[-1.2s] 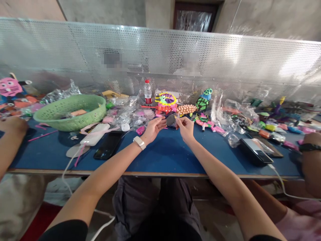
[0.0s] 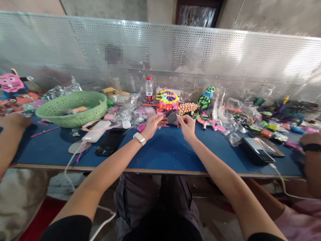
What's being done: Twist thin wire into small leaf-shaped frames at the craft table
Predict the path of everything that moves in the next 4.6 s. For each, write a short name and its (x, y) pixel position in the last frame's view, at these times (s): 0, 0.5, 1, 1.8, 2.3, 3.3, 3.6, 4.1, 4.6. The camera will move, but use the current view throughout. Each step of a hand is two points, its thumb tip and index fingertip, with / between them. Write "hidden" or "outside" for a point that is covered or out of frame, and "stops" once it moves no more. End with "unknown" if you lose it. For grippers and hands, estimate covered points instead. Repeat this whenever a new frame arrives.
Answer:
wire leaf frame with dark clay: (172, 118) (173, 118) (169, 134) (171, 131) (172, 127) (172, 123) stops
small plastic packet of dark clay: hidden (158, 124) (159, 121) (161, 117) (161, 120) stops
left hand: (164, 116)/(165, 117) (155, 122)/(157, 122) (157, 125)/(159, 122) (164, 120)/(160, 122) (169, 124)/(163, 122) (171, 122)/(162, 122) (173, 123)/(162, 123) (172, 122)/(163, 123) (172, 120)/(161, 123)
right hand: (177, 115)/(179, 121) (178, 114)/(181, 120) (166, 130)/(171, 130) (167, 124)/(172, 126) (171, 118)/(174, 121) (168, 124)/(172, 120) (168, 124)/(171, 119) (169, 123)/(171, 119) (168, 124)/(170, 123)

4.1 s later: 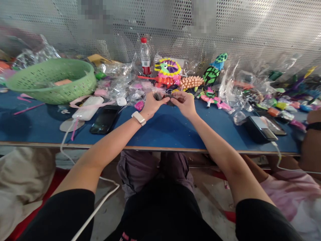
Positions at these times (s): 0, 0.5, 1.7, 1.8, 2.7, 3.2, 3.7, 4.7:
wire leaf frame with dark clay: (171, 100) (170, 101) (168, 97) (168, 96) (167, 96) (170, 97) (171, 115) (171, 116)
small plastic packet of dark clay: (158, 96) (158, 96) (156, 95) (156, 95) (155, 95) (156, 96) (157, 93) (165, 100)
left hand: (172, 99)/(162, 99) (172, 96)/(159, 100) (170, 96)/(157, 99) (171, 97)/(157, 99) (170, 96)/(157, 99) (172, 98)/(160, 99) (165, 92)/(160, 94) (167, 104)/(168, 97)
right hand: (168, 99)/(170, 96) (168, 100)/(170, 99) (168, 100)/(172, 92) (168, 99)/(173, 92) (168, 99)/(172, 93) (168, 98)/(170, 96) (165, 112)/(168, 110) (167, 103)/(168, 103)

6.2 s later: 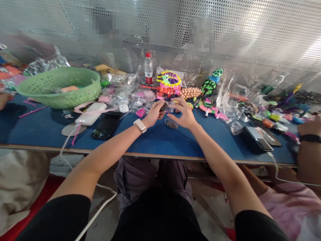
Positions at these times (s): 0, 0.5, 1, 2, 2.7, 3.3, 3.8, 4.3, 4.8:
small plastic packet of dark clay: (167, 107) (166, 107) (166, 108) (166, 108) (166, 107) (158, 102) (163, 105) stops
right hand: (166, 115)/(166, 109) (165, 118)/(162, 109) (165, 118)/(162, 111) (160, 120)/(159, 111) (170, 113)/(168, 114) (180, 100)/(184, 101) (168, 111)/(169, 108) (171, 106)/(171, 109) (167, 107)/(171, 106)

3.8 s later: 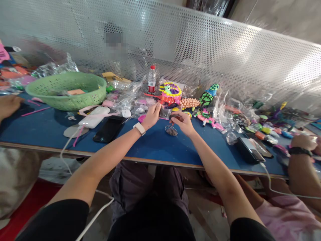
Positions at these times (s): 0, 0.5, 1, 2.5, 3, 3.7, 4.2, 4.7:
left hand: (161, 102)/(161, 111) (163, 103)/(161, 112) (162, 103)/(162, 111) (166, 108)/(165, 111) (167, 108)/(166, 112) (166, 106)/(165, 112) (162, 103)/(162, 109) (162, 108)/(158, 113)
right hand: (170, 118)/(170, 116) (172, 114)/(172, 117) (169, 115)/(171, 114) (164, 119)/(167, 117) (165, 119)/(166, 114) (162, 121)/(162, 119) (181, 107)/(181, 115) (177, 108)/(178, 110)

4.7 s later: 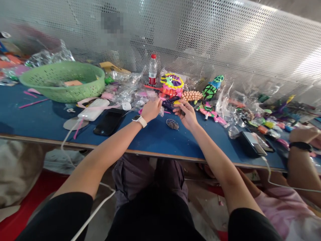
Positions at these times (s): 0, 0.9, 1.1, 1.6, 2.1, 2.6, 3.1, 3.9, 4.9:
wire leaf frame with dark clay: (173, 124) (173, 124) (173, 121) (171, 108) (174, 108) (177, 108) (174, 110) (174, 109) (173, 107)
small lump of dark clay: (182, 112) (188, 109) (187, 108) (183, 104) (180, 109) hidden hidden hidden hidden
left hand: (163, 100)/(159, 106) (173, 128)/(173, 119) (174, 125)/(173, 119) (169, 107)/(170, 106) (171, 108)/(173, 105) (176, 107)/(174, 106) (177, 107)/(172, 109) (178, 109)/(173, 109) (177, 108)/(170, 107)
right hand: (178, 101)/(179, 102) (192, 93)/(183, 107) (187, 97)/(184, 104) (177, 105)/(181, 98) (171, 110)/(171, 105) (172, 110)/(175, 106) (173, 105)/(173, 107) stops

